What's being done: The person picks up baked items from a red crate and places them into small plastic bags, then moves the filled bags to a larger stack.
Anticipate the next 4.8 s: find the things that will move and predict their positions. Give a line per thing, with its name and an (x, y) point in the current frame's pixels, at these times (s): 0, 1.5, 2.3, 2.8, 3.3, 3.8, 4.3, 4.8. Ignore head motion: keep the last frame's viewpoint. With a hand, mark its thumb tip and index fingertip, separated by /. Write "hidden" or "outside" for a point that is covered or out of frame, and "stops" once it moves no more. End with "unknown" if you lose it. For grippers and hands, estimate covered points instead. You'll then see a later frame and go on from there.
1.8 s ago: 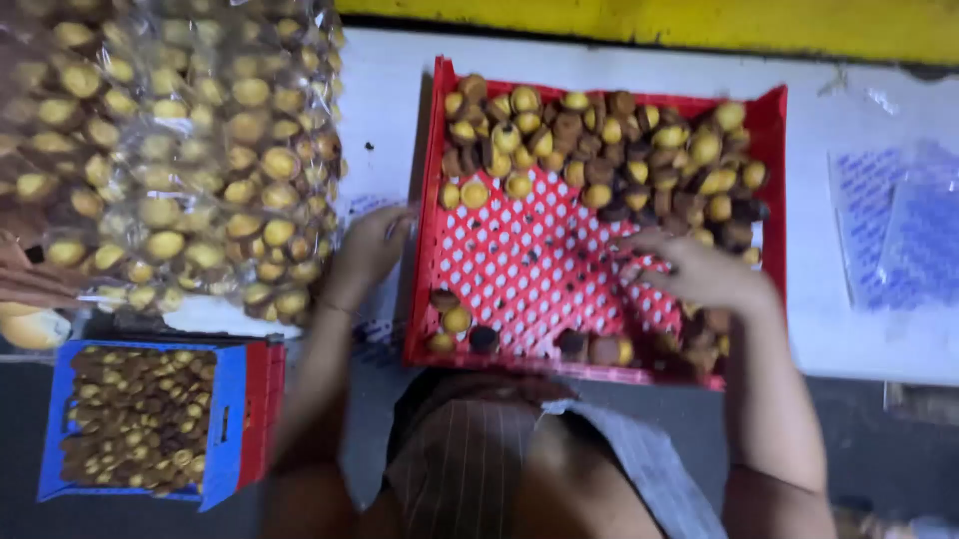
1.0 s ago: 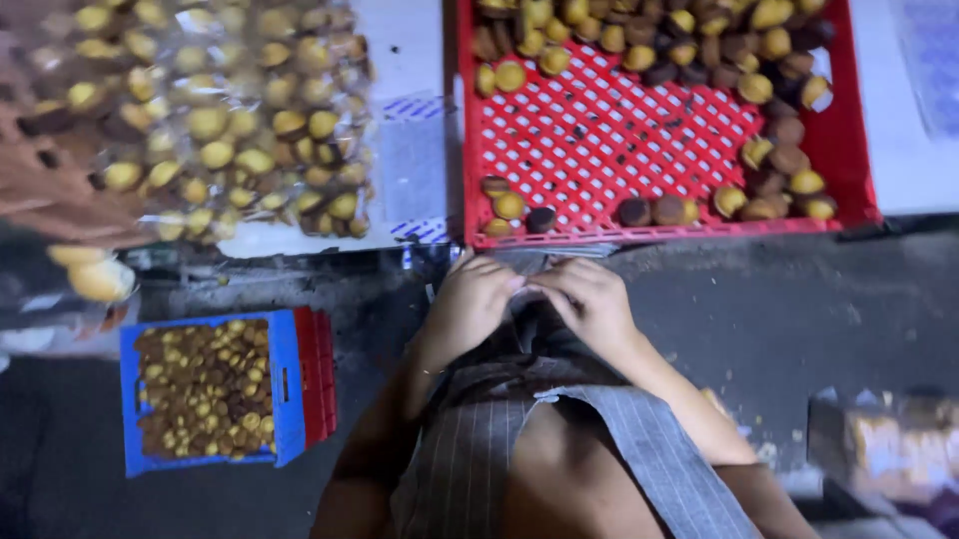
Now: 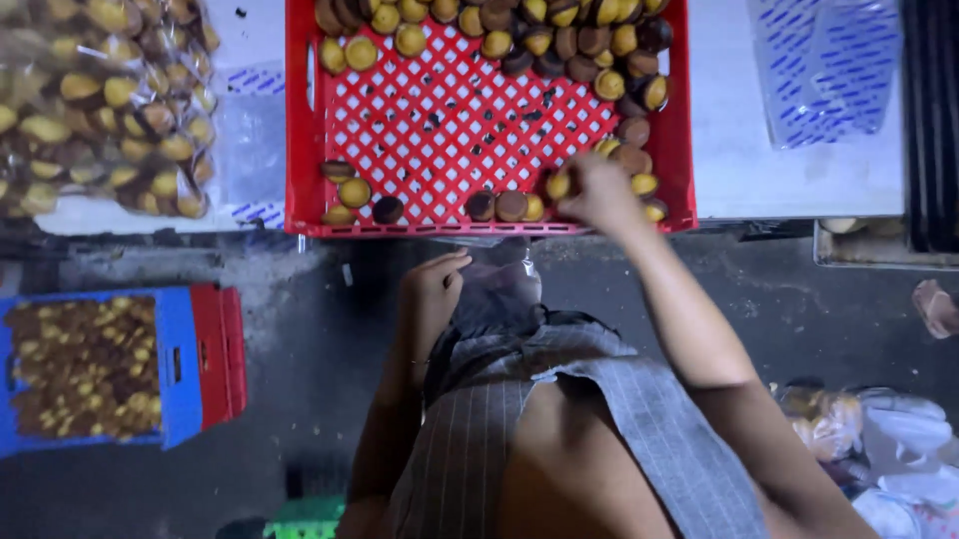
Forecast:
small clear plastic bag: (499, 284) (461, 217) (519, 285) (518, 268) (440, 251) (222, 209) (168, 162) (181, 164)
handful of round pastries: (512, 205) (480, 163) (517, 292) hidden hidden hidden hidden hidden
handful of round pastries: hidden (596, 167) (600, 155) (519, 266) hidden hidden hidden hidden
pair of round pastries: hidden hidden (558, 208) (541, 206) (445, 244) hidden hidden hidden
left hand: (452, 271)/(473, 256) (453, 196)/(459, 178) (503, 297)/(506, 254) (506, 298)/(502, 231) (435, 270)/(433, 216) (183, 201)/(183, 202) (203, 205)/(188, 199) (210, 216)/(157, 212)
right hand: (566, 205)/(563, 175) (495, 190)/(480, 127) (598, 178)/(589, 142) (538, 206)/(524, 195) (459, 264)/(480, 253) (235, 179)/(251, 183) (117, 110)/(123, 106) (198, 42)/(173, 12)

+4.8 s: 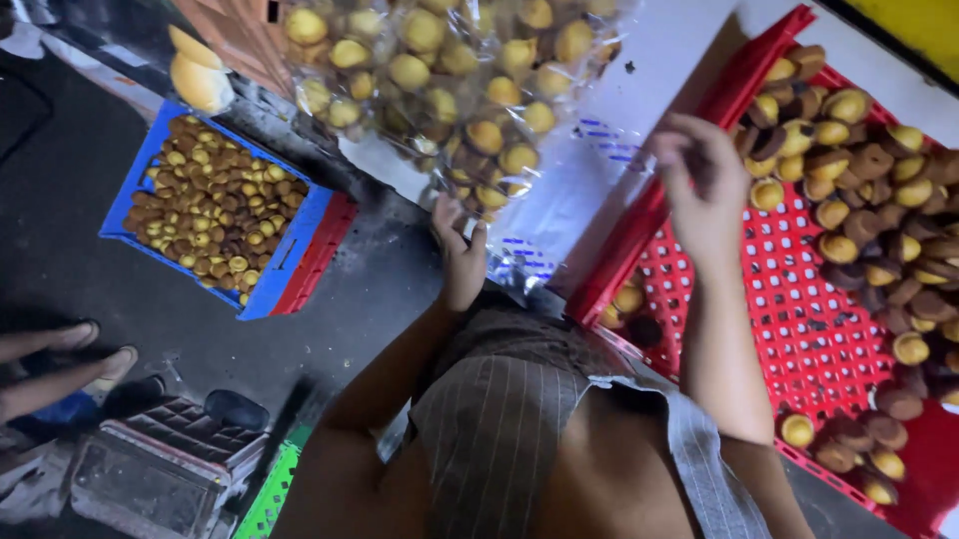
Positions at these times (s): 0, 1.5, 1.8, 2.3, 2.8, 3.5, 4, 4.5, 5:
small clear plastic bag: (562, 202) (631, 411) (672, 413) (683, 393) (699, 386) (692, 517) (648, 463) (777, 508) (710, 310)
handful of round pastries: (628, 295) (654, 277) (734, 229) (657, 326) (687, 331) hidden hidden (662, 400) hidden
round yellow-brown pastry: (608, 316) (608, 316) (608, 316) (608, 316) (608, 316) (608, 316) (611, 389) (713, 422) hidden
handful of round pastries: hidden hidden hidden hidden hidden (765, 245) (765, 245) (755, 189) (719, 316)
left hand: (484, 226)/(443, 195) (558, 377)/(587, 369) (575, 372)/(608, 372) (590, 350)/(628, 341) (664, 348)/(654, 290) (633, 471)/(643, 410) (606, 419)/(602, 361) (684, 421)/(701, 368) (620, 247)/(634, 249)
right hand: (669, 152)/(672, 117) (646, 298)/(659, 267) (718, 247)/(721, 240) (654, 348)/(655, 328) (692, 365)/(695, 320) (632, 416)/(626, 422) (621, 374)/(620, 360) (714, 171)/(729, 149) (661, 277)/(680, 276)

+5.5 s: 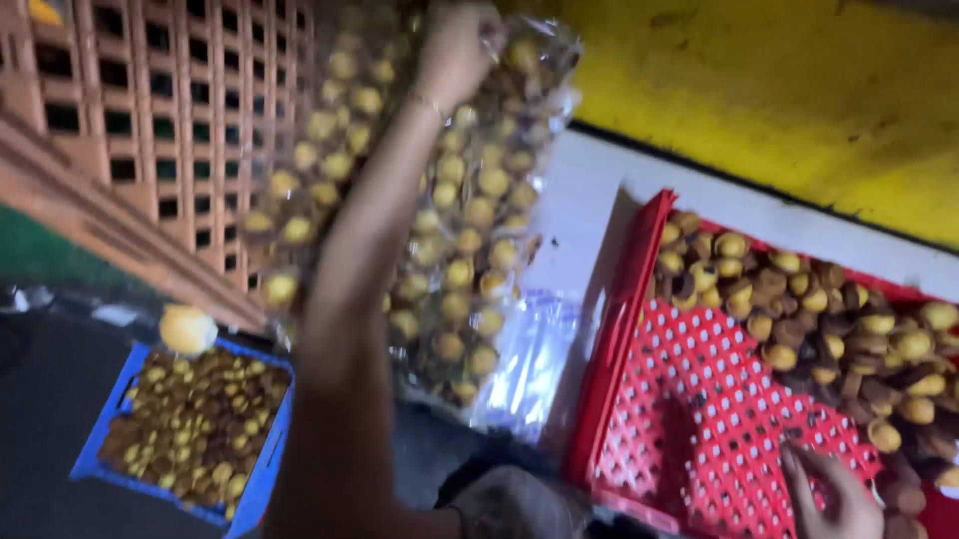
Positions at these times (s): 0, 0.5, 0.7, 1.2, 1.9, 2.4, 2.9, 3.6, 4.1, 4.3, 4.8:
small clear plastic bag: (527, 359) (527, 359) (527, 359) (527, 359) (574, 367) outside (680, 507) (674, 492) (695, 495) (702, 506) (722, 521)
handful of round pastries: hidden hidden hidden hidden hidden (797, 407) (797, 407) (772, 419) (755, 375) (729, 360) (695, 323)
left hand: (493, 38)/(501, 45) (584, 40)/(583, 44) (587, 162)/(589, 154) (552, 396)/(551, 380) (594, 390)/(601, 378) (683, 522)/(666, 516) (619, 480)/(628, 467) (615, 462)/(650, 462) (639, 456)/(672, 463) (645, 471)/(675, 478) (669, 488)/(693, 474)
right hand: (787, 457)/(792, 447) (756, 483)/(757, 467) (709, 265)/(718, 257) (666, 218)/(668, 203) (741, 363)/(736, 367) (738, 440)/(732, 441) outside/(728, 532) (753, 430)/(772, 412) (749, 387)/(781, 367) (704, 377)/(746, 338) (684, 350)/(689, 312)

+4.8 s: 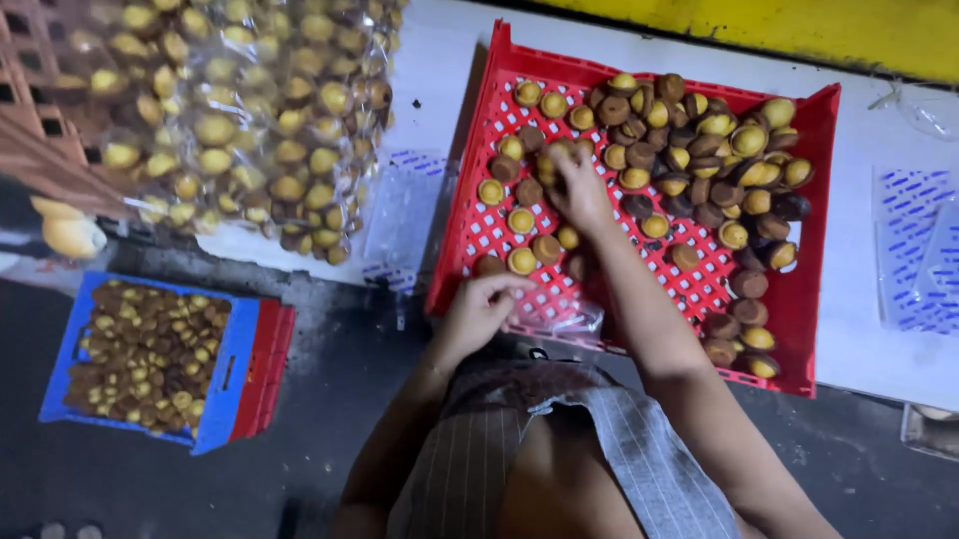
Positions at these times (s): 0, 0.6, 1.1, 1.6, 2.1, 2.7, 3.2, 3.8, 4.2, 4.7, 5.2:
small clear plastic bag: (557, 314) (523, 283) (519, 291) (518, 279) (538, 302) (534, 309) (544, 303) (487, 237) outside hidden hidden
handful of round pastries: (556, 162) (521, 269) (512, 291) hidden hidden hidden hidden hidden hidden hidden hidden
handful of round pastries: hidden (579, 226) (573, 217) (529, 273) (533, 289) (539, 311) hidden hidden hidden hidden hidden
handful of round pastries: hidden hidden hidden (612, 233) (612, 233) (612, 244) (556, 300) hidden hidden hidden hidden
left hand: (511, 296)/(532, 280) (553, 321)/(577, 283) (499, 305)/(519, 259) (504, 296)/(530, 246) (524, 320)/(556, 272) (515, 327)/(534, 274) (526, 323)/(552, 267) (462, 221)/(467, 212) outside outside (420, 267)/(415, 267)
right hand: (549, 191)/(546, 150) (565, 293)/(573, 272) (568, 225)/(570, 206) (535, 279)/(522, 268) (561, 303)/(560, 316) (608, 264)/(619, 240) (555, 314)/(556, 301) (500, 221)/(486, 214) (558, 249)/(557, 242) (576, 272)/(577, 262) (570, 281)/(561, 272)

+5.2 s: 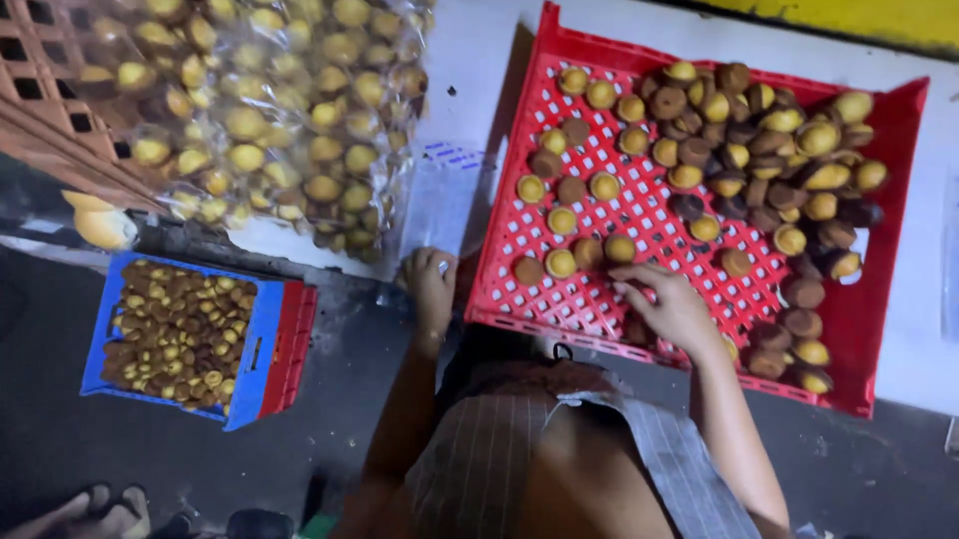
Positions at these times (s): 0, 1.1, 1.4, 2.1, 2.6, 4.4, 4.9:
small clear plastic bag: (441, 217) (561, 340) (550, 310) (568, 309) (561, 346) (563, 289) (580, 314)
handful of round pastries: hidden (607, 198) (607, 198) (597, 200) (616, 180) (571, 268) (571, 310)
left hand: (456, 263)/(451, 263) (557, 305)/(560, 298) (522, 258)/(499, 266) (507, 284)/(533, 293) (499, 352)/(526, 352) (544, 295)/(565, 258) (559, 321)/(584, 282)
right hand: (621, 289)/(611, 278) (564, 314)/(555, 316) (589, 305)/(599, 317) (589, 214)/(596, 194) (603, 196)/(608, 171) (575, 298)/(576, 257) (590, 334)/(577, 310)

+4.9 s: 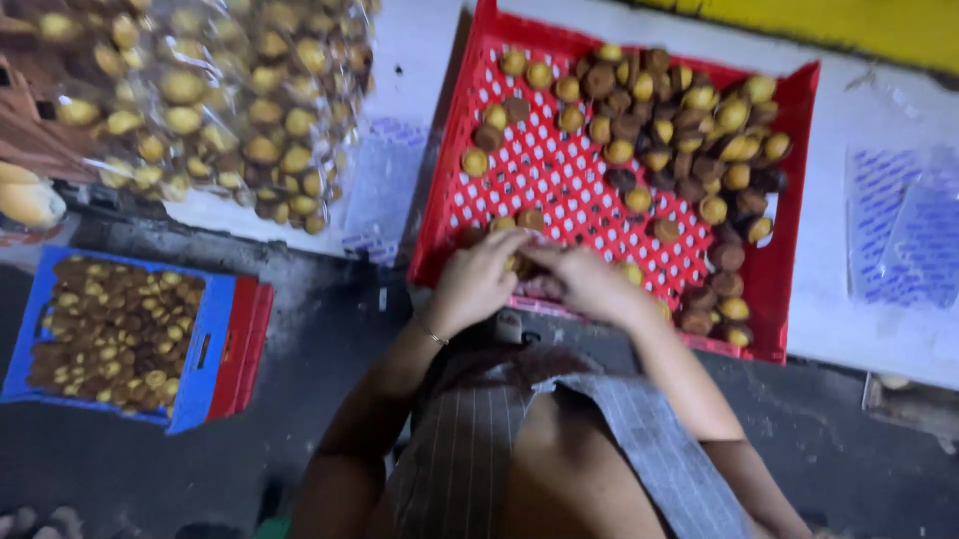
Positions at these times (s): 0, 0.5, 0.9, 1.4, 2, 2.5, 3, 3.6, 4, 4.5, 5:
small clear plastic bag: (527, 269) (538, 266) (529, 234) (475, 184) outside hidden hidden hidden hidden hidden hidden
small clear plastic bag: hidden hidden hidden (389, 188) (389, 188) (389, 188) (389, 188) (519, 294) (456, 291) (460, 268) (488, 265)
round yellow-brown pastry: (628, 275) (557, 245) (529, 235) hidden hidden hidden hidden hidden hidden hidden hidden
handful of round pastries: hidden hidden hidden hidden (506, 227) (506, 227) (506, 227) (506, 227) (501, 188) (493, 108) (542, 207)
left hand: (506, 275)/(529, 237) (520, 284)/(540, 234) (498, 257)/(525, 204) (458, 192)/(494, 142) outside outside (406, 226)/(408, 228) (500, 319)/(496, 314) (400, 284)/(421, 265) (386, 246)/(420, 226) (423, 227)/(459, 214)
right hand: (537, 288)/(524, 266) (571, 255)/(570, 238) (613, 183)/(629, 169) (496, 194)/(491, 185) (568, 175)/(569, 164) (606, 241)/(610, 219) (541, 233)/(534, 220) (526, 261)/(523, 267) (495, 202)/(491, 174) (500, 129)/(481, 103) (526, 216)/(530, 192)

